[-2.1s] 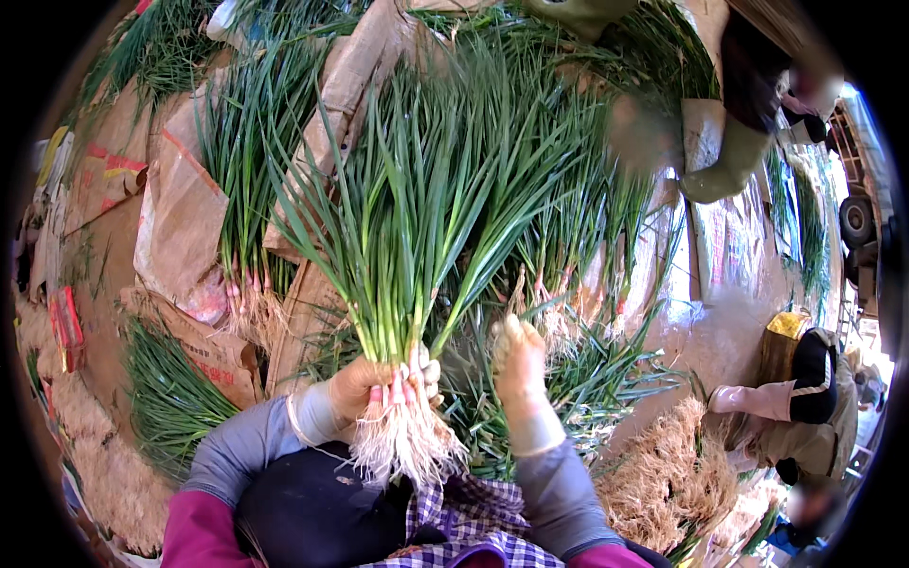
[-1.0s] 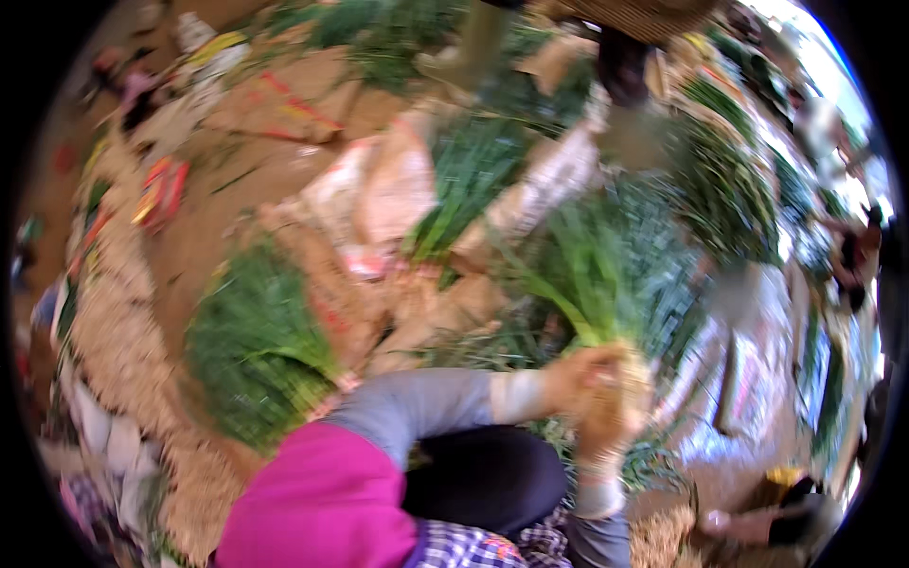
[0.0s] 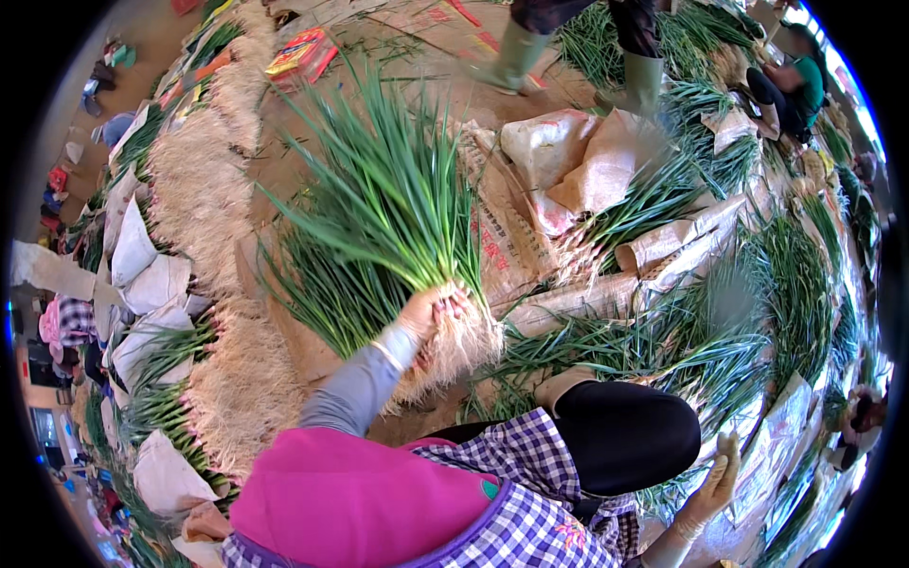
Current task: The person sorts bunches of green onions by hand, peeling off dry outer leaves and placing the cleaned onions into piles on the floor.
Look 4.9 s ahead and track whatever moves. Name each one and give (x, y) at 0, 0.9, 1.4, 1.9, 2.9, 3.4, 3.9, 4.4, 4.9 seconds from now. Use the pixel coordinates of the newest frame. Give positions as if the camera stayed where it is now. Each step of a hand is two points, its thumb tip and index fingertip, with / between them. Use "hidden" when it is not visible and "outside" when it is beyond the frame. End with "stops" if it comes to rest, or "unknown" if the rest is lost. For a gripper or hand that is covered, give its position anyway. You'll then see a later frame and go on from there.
large bunch of green onions: (402, 227) (457, 227) (451, 242) (453, 234) (473, 239) stops
left hand: (453, 282)/(462, 282) (503, 300)/(516, 293) (476, 327)/(483, 331) (482, 315)/(483, 312) (459, 226)/(472, 227) (456, 231)/(458, 227) (598, 329)/(616, 334) (499, 276)/(506, 279) (445, 295)/(464, 297)
right hand: (727, 458)/(735, 436) (687, 449)/(690, 438) (674, 424)/(675, 415) (673, 434)/(674, 423) (669, 438)/(669, 428) (665, 436)/(667, 425) (668, 439)/(671, 430) (670, 442)/(673, 432) (676, 444)/(679, 433)

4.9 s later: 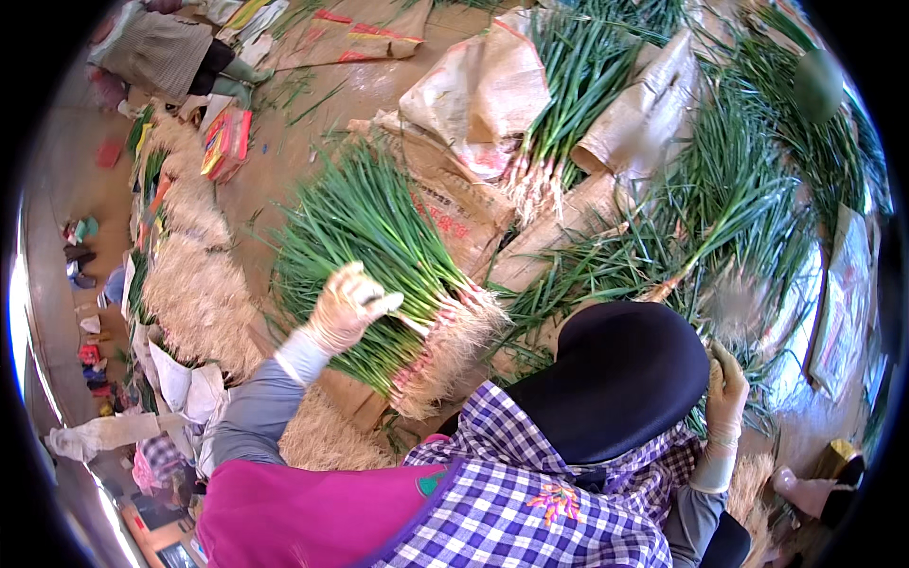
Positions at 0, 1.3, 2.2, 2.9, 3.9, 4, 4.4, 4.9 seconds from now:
single green onion: (710, 241) (800, 247) (725, 175) (641, 119) hidden hidden hidden hidden
small bunch of green onions: hidden hidden hidden hidden (761, 269) (756, 273) (746, 252) (749, 240)
left hand: (381, 306)/(396, 301) (718, 288)/(714, 286) (690, 222)/(686, 231) (663, 193)/(661, 173) (720, 296)/(720, 319) (719, 296)/(718, 321) (703, 289)/(697, 293) (714, 271)/(710, 287)
right hand: (717, 361)/(717, 344) (757, 284)/(752, 276) (670, 308)/(675, 280) (782, 346)/(783, 346) (723, 322)/(714, 322) (737, 292)/(724, 281) (718, 275)/(712, 279) (742, 288)/(735, 292)

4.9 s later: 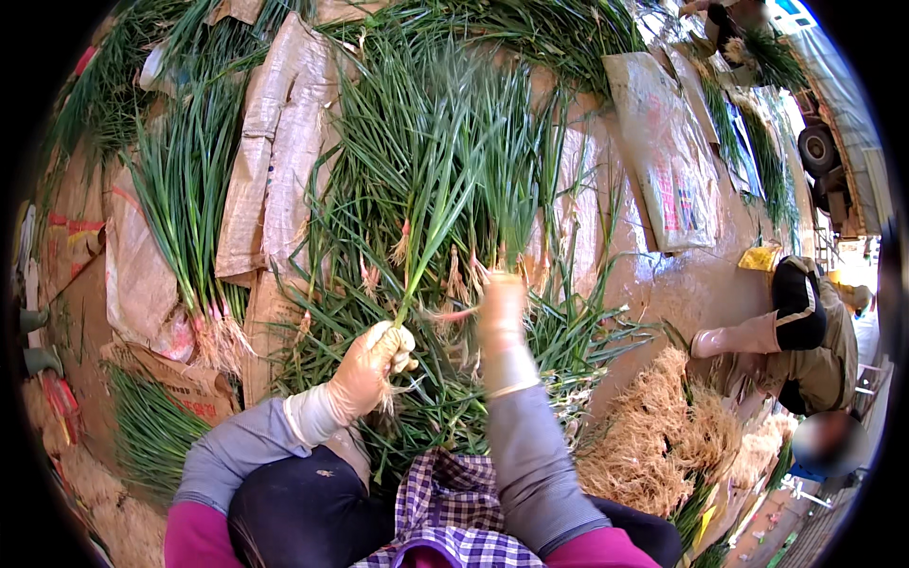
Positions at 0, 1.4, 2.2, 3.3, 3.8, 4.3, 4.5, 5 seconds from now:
small bunch of green onions: (426, 248) (420, 255) (181, 247) (185, 249) hidden hidden hidden hidden
bunch of green onions with pink stems: hidden hidden hidden (432, 424) (464, 416) (634, 335) (676, 282) (502, 251)
left hand: (398, 328)/(408, 346) (424, 339)/(419, 339) (194, 310)/(182, 304) (403, 443)/(418, 423) (411, 415)/(425, 398) (417, 421)/(424, 391) (420, 463)/(430, 443) (474, 366)/(474, 356)
right hand: (484, 271)/(480, 280) (455, 302)/(451, 312) (466, 252)/(517, 229) (479, 409)/(467, 400) (540, 419)/(533, 414) (663, 376)/(663, 366) (649, 349)/(643, 339) (495, 331)/(484, 325)

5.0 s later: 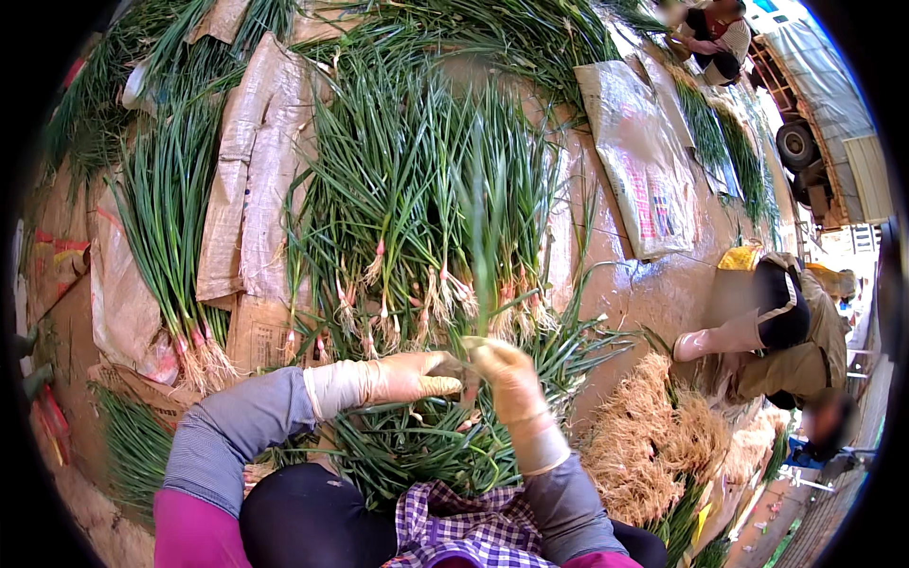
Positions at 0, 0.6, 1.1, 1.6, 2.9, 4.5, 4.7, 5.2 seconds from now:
bunch of green onions with pink stems: (481, 270) (373, 229) (344, 233) (347, 266) (397, 276) (364, 251) stops
single green onion: hidden hidden hidden hidden hidden hidden (569, 213) (549, 202)
left hand: (458, 383)/(460, 373) (377, 310)/(407, 316) (372, 328)/(398, 313) (382, 349)/(401, 361) (383, 371)/(402, 381) (384, 353)/(390, 352) (381, 354)/(388, 355) (391, 356)/(396, 356)
right hand: (478, 349)/(467, 343) (495, 268)/(523, 250) (528, 262)/(558, 212) (495, 289)/(503, 293) (427, 389)/(433, 390) (583, 258)/(585, 238) (559, 249)/(558, 244) (546, 234)/(546, 235)

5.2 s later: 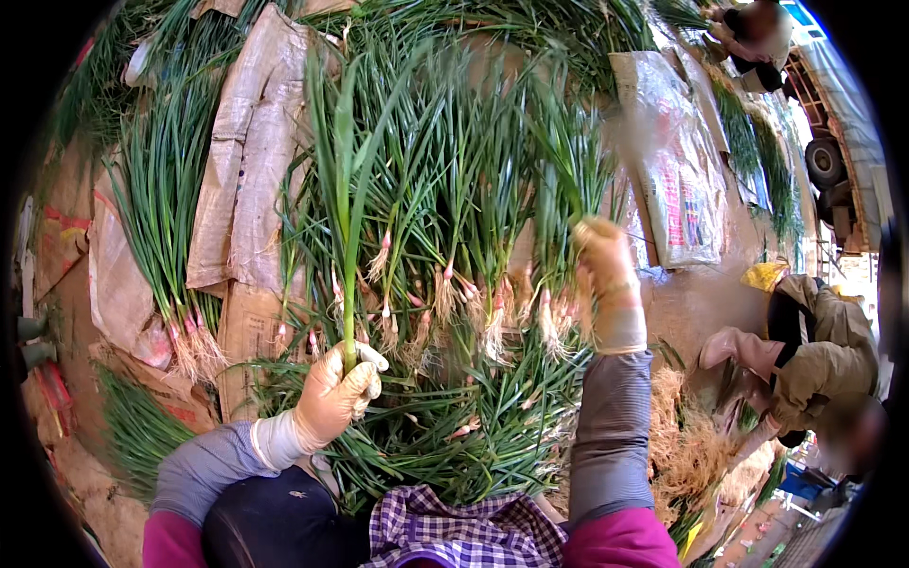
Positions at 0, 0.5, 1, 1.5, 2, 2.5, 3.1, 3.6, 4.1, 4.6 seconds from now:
bunch of green onions with pink stems: (349, 248) (401, 295) (398, 290) (375, 281) (348, 255) (364, 244) (368, 262) (378, 277) (374, 293) (374, 273)
single green onion: (575, 199) (454, 300) hidden hidden hidden hidden hidden hidden hidden hidden
single green onion: hidden hidden hidden hidden hidden hidden (518, 221) (480, 285) (409, 299) (400, 274)
left hand: (378, 367)/(385, 367) (411, 401)/(403, 391) (390, 406)/(401, 383) (359, 391)/(370, 371) (361, 373)/(354, 358) (372, 373)/(364, 354) (379, 370)/(389, 372) (404, 385)/(402, 387) (389, 406)/(410, 401) (371, 381)/(371, 376)
right hand: (570, 235)/(569, 235) (427, 353)/(421, 356) (403, 363)/(390, 377) (382, 329)/(369, 335) (489, 278)/(527, 245) (564, 257)/(557, 256) (489, 249)/(500, 248) (470, 341)/(456, 338) (421, 395)/(423, 382) (401, 319)/(392, 330)

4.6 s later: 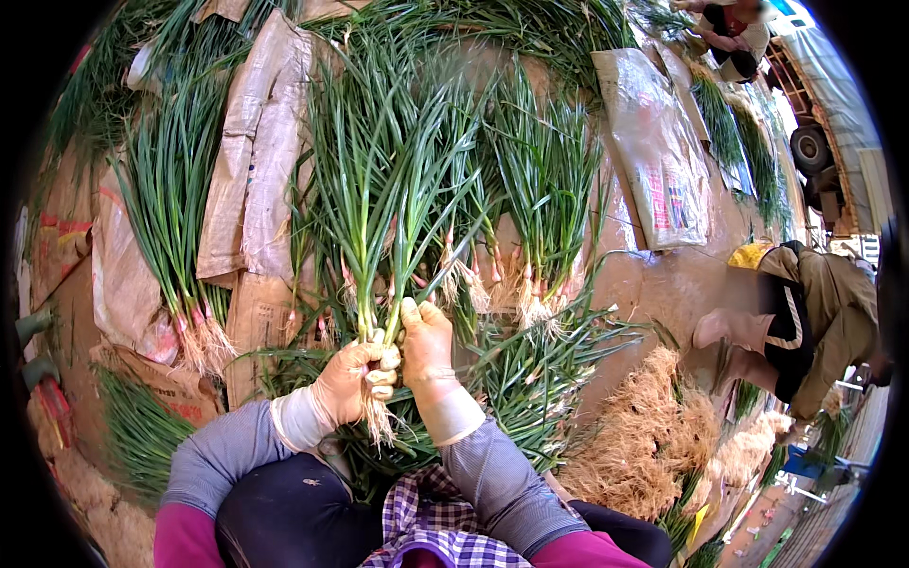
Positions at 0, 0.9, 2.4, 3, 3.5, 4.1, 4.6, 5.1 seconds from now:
bunch of green onions with pink stems: (381, 256) (314, 205) (407, 264) (386, 247) (394, 263) (383, 267) (391, 260) (388, 260)
left hand: (382, 354)/(382, 350) (336, 339)/(358, 294) (417, 384)/(419, 384) (394, 346)/(398, 334) (412, 363)/(411, 372) (404, 382)/(406, 388) (395, 382)/(398, 374) (394, 374)/(393, 354)
right hand: (406, 300)/(397, 310) (548, 262)/(541, 262) (460, 311)/(450, 327) (536, 263)/(538, 249) (421, 344)/(413, 334) (425, 334)/(418, 337) (458, 363)/(466, 370) (394, 317)/(410, 329)

